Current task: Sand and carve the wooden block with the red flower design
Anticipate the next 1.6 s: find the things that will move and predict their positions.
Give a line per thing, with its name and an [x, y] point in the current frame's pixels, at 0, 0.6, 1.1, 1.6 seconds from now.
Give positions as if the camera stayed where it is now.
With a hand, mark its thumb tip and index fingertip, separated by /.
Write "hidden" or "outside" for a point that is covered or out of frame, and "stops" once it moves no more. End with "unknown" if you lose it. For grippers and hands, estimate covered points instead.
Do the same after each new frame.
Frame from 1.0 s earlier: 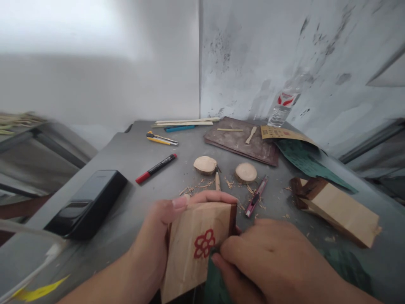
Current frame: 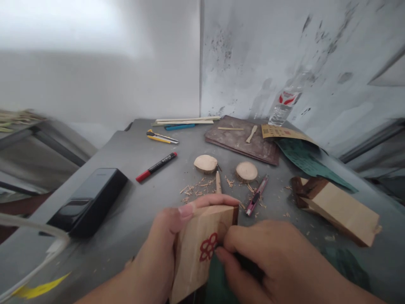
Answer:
wooden block with red flower: [201, 249] [203, 250] [200, 249] [195, 238]
left hand: [197, 208]/[234, 205] [192, 208]/[235, 204] [176, 215]/[216, 194] [173, 197]/[222, 176]
right hand: [224, 248]/[233, 274] [229, 244]/[234, 265] [225, 258]/[238, 287] [232, 254]/[241, 276]

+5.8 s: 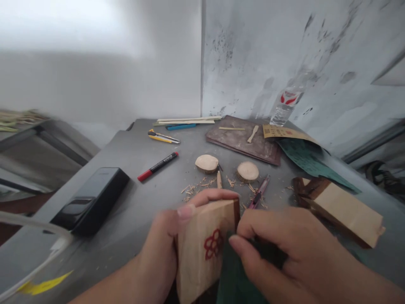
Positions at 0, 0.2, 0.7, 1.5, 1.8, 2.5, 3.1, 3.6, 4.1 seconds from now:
wooden block with red flower: [205, 247] [204, 236] [210, 243] [194, 229] [201, 239] [200, 237] [199, 238] [198, 237] [192, 231]
green sandpaper sheet: [235, 277] [220, 287] [219, 286] [222, 283] [228, 280] [231, 279] [218, 288] [215, 289] [233, 273]
left hand: [197, 208]/[232, 200] [192, 203]/[226, 187] [196, 224]/[228, 196] [174, 189]/[215, 173] [194, 182]/[230, 160] [186, 196]/[224, 188] [183, 207]/[225, 187] [178, 206]/[221, 183] [171, 194]/[209, 177]
right hand: [235, 233]/[249, 260] [226, 258]/[232, 271] [222, 257]/[234, 284] [221, 258]/[235, 277] [226, 239]/[239, 266] [223, 234]/[235, 260] [220, 242]/[235, 269] [217, 245]/[234, 274] [232, 219]/[254, 249]

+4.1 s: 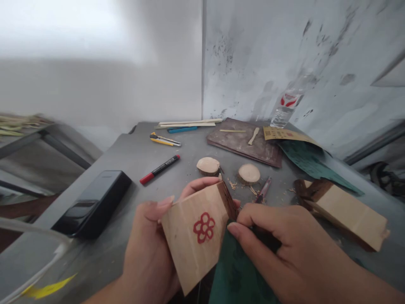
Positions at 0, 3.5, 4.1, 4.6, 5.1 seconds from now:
wooden block with red flower: [197, 234] [200, 218] [199, 228] [198, 229] [197, 233]
green sandpaper sheet: [238, 275] [274, 152] stops
wooden-handled carving chisel: hidden [238, 207] [238, 227] [232, 239] [230, 242]
left hand: [176, 197]/[213, 181] [189, 186]/[213, 187] [196, 185]/[218, 171] [195, 187]/[223, 186] [199, 189]/[225, 185]
right hand: [236, 222]/[257, 252] [250, 222]/[231, 203] [243, 233]/[236, 242] [248, 241]/[235, 249] [243, 240]/[230, 246]

